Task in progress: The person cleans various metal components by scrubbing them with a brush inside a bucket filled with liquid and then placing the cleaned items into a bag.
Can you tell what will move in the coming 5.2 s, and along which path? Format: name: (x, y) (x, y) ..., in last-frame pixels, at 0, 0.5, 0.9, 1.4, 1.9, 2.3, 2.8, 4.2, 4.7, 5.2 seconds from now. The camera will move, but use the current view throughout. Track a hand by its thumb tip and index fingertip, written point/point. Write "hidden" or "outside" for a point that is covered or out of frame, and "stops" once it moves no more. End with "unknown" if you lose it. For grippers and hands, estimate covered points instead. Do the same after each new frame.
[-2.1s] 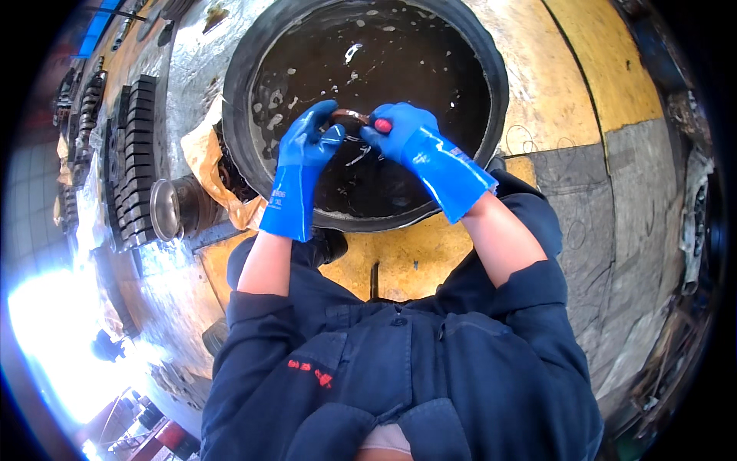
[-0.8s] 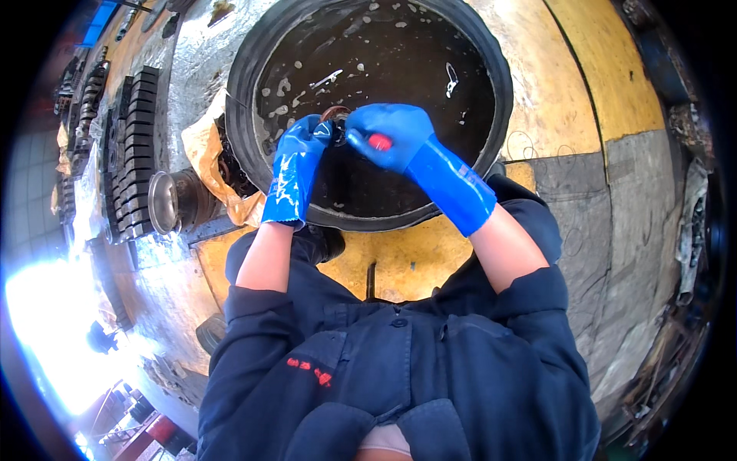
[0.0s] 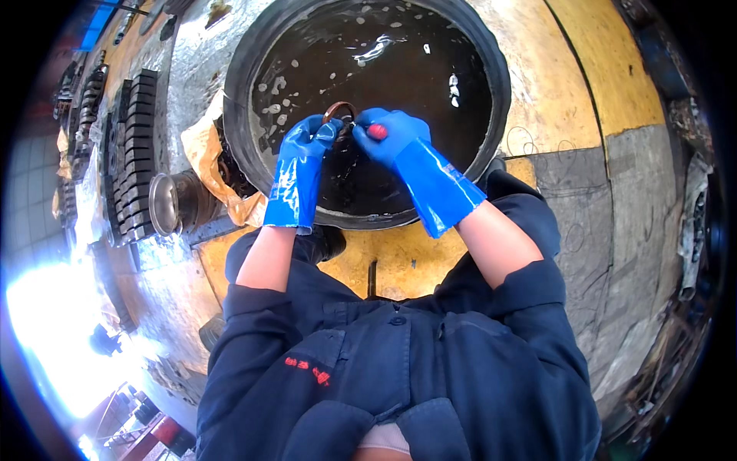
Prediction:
paintbrush with red-tipped black handle: (364, 130) (390, 105) (402, 106) hidden hidden hidden (431, 89) (443, 68) (437, 68) (402, 90)
copper-brown metal ring: (339, 121) (334, 124) (335, 110) (334, 102) (287, 104) hidden hidden hidden hidden hidden
left hand: (334, 126)/(334, 124) (333, 131)/(328, 124) (319, 116)/(323, 109) (313, 106)/(327, 102) (279, 113)/(283, 108) (191, 157)/(182, 153) (323, 121)/(305, 102) (382, 154)/(382, 134) (391, 150)/(388, 132) (330, 118)/(334, 115)
right hand: (353, 131)/(359, 129) (390, 96)/(386, 104) (400, 95)/(393, 100) unknown

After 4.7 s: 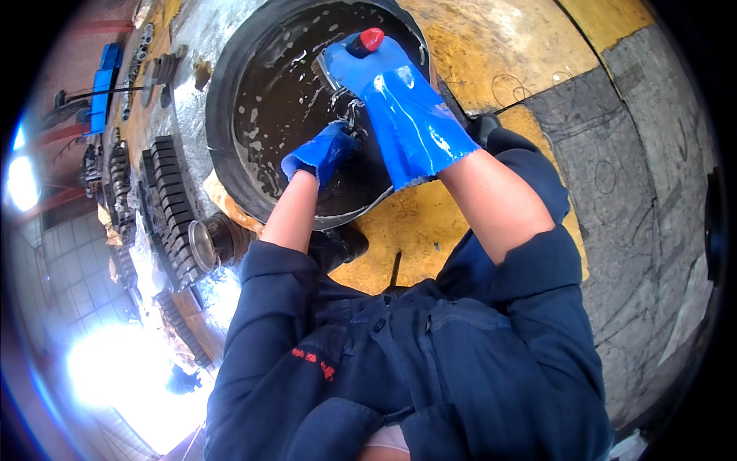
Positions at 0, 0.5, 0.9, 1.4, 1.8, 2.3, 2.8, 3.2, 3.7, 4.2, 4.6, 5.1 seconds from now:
paintbrush with red-tipped black handle: (344, 59) (330, 92) (296, 142) (301, 138) (336, 126) (315, 129) (326, 131) (328, 130) (337, 129) (306, 132) (303, 129) (337, 118)
black metal ring: hidden (294, 136) (285, 148) (291, 144) (292, 147) (298, 146) (290, 139) (299, 126) (318, 150) (293, 140) stops
left hand: (360, 145)/(357, 128) (287, 140)/(294, 134) (290, 151)/(297, 142) (297, 147)/(302, 141) (284, 151)/(292, 145) (288, 151)/(296, 146) (286, 143)/(289, 136) (282, 138)/(290, 127) (315, 152)/(318, 139) (292, 144)/(301, 138) stops
right hand: (337, 50)/(347, 63) (313, 95)/(321, 99) (289, 142)/(295, 134) (296, 138)/(305, 129) (325, 127)/(337, 123) (304, 133)/(310, 128) (314, 124)/(323, 128) (308, 134)/(323, 137) (339, 139)/(346, 129) (296, 134)/(307, 128) (294, 132)/(301, 127) (323, 123)/(335, 119)

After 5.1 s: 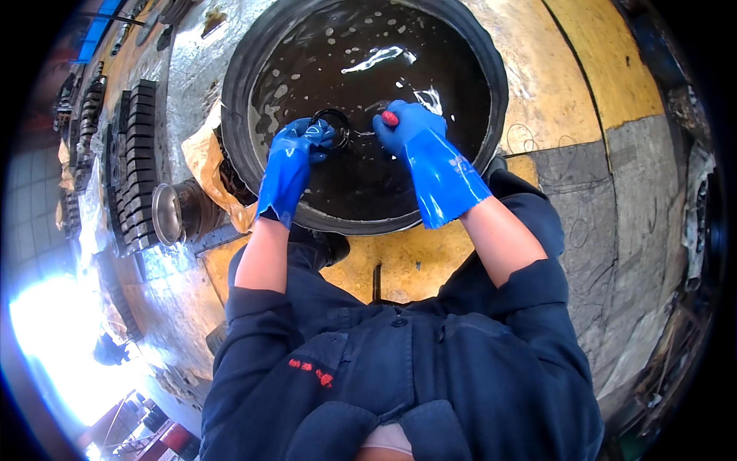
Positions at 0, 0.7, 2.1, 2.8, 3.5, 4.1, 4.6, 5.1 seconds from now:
paintbrush with red-tipped black handle: (383, 120) (344, 131) (378, 127) (385, 120) (367, 116) (377, 129) (367, 116) (375, 121)
black metal ring: (329, 130) (325, 129) (326, 109) (355, 137) (334, 126) stops
left hand: (322, 125)/(326, 125) (325, 127)/(332, 124) (311, 114)/(315, 105) (344, 134)/(346, 129) (328, 122)/(333, 122) (325, 118)/(328, 118) (328, 120)/(333, 117) (331, 120)/(334, 116)
right hand: (370, 120)/(379, 119) (342, 131)/(345, 122) (363, 120)/(373, 129) (377, 131)/(387, 126) (357, 118)/(359, 113) (373, 114)/(380, 126) (360, 118)/(361, 115) (364, 116)/(370, 127)

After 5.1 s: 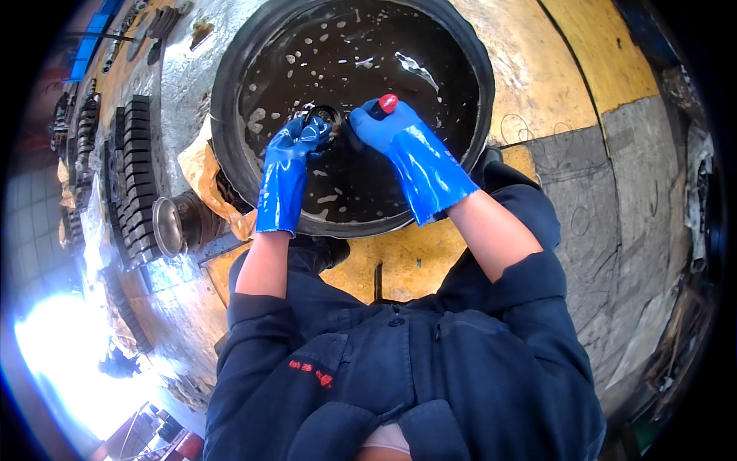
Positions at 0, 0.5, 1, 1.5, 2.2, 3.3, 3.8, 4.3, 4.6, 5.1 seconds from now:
paintbrush with red-tipped black handle: (364, 122) (353, 126) (350, 135) (361, 124) (352, 134) (366, 125) (357, 137) (347, 126) (366, 111) (383, 109)
black metal ring: (322, 124) (316, 125) (322, 130) (333, 131) (330, 130) (337, 121) (331, 139) (311, 121) (309, 123) (319, 127)
left hand: (319, 124)/(322, 120) (314, 122)/(317, 120) (322, 125)/(326, 127) (332, 135)/(328, 126) (326, 132)/(324, 129) (314, 126)/(319, 121) (323, 133)/(338, 133) (303, 134)/(315, 124) (298, 132)/(311, 124) (312, 130)/(323, 127)
right hand: (352, 118)/(359, 128) (335, 132)/(342, 131) (343, 140)/(355, 135) (348, 122)/(357, 126) (343, 137)/(353, 132) (348, 123)/(360, 131) (355, 148)/(352, 138) (334, 125)/(329, 120) (350, 113)/(354, 112) (361, 108)/(368, 110)

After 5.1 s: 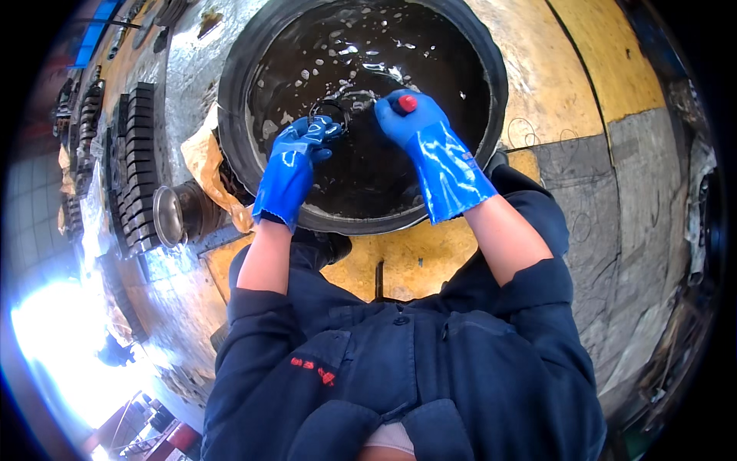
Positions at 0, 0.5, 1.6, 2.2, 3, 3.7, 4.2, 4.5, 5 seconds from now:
paintbrush with red-tipped black handle: (394, 106) (381, 102) (374, 122) (388, 96) (356, 135) (373, 123) (374, 128) (373, 127) (391, 115)
black metal ring: (328, 121) (340, 124) (350, 120) (339, 125) (337, 126) (346, 127) (330, 106) (346, 124) (332, 123)
left hand: (321, 124)/(331, 122) (336, 127)/(340, 123) (337, 121)/(332, 103) (332, 125)/(335, 126) (334, 130)/(330, 127) (341, 128)/(333, 119) (315, 111)/(323, 107) (334, 116)/(325, 98) (327, 123)/(326, 122)
right hand: (372, 104)/(378, 106) (366, 99)/(369, 101) (370, 132)/(374, 124) (376, 86)/(375, 97) (351, 132)/(359, 123) (364, 126)/(369, 130) (356, 121)/(366, 129) (363, 138)/(370, 132) (379, 118)/(388, 116)

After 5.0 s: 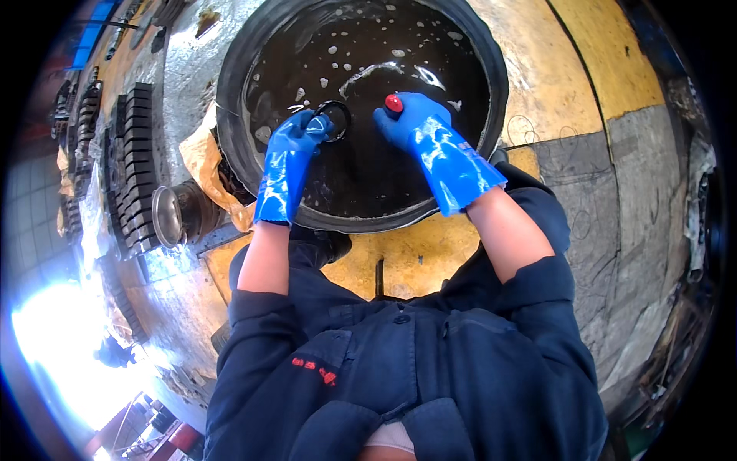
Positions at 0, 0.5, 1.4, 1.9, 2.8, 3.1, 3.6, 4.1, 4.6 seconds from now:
paintbrush with red-tipped black handle: (390, 113) (373, 123) (370, 123) (387, 108) (395, 102) (404, 121) (403, 157) (436, 151) (442, 144)
black metal ring: (332, 121) (341, 118) (330, 114) (337, 119) (337, 127) (351, 114) (341, 152) (345, 143) hidden
left hand: (326, 121)/(326, 120) (334, 123)/(329, 116) (320, 115)/(325, 113) (326, 117)/(334, 117) (333, 134)/(328, 121) (347, 119)/(346, 114) (339, 160)/(339, 151) (352, 149)/(354, 141) (364, 137)/(363, 131)
right hand: (379, 116)/(387, 114) (370, 110)/(361, 125) (356, 117)/(363, 132) (379, 103)/(389, 106) (396, 90)/(390, 99) (390, 120)/(393, 119) (393, 160)/(404, 155) (419, 153)/(434, 153) (424, 146)/(438, 147)

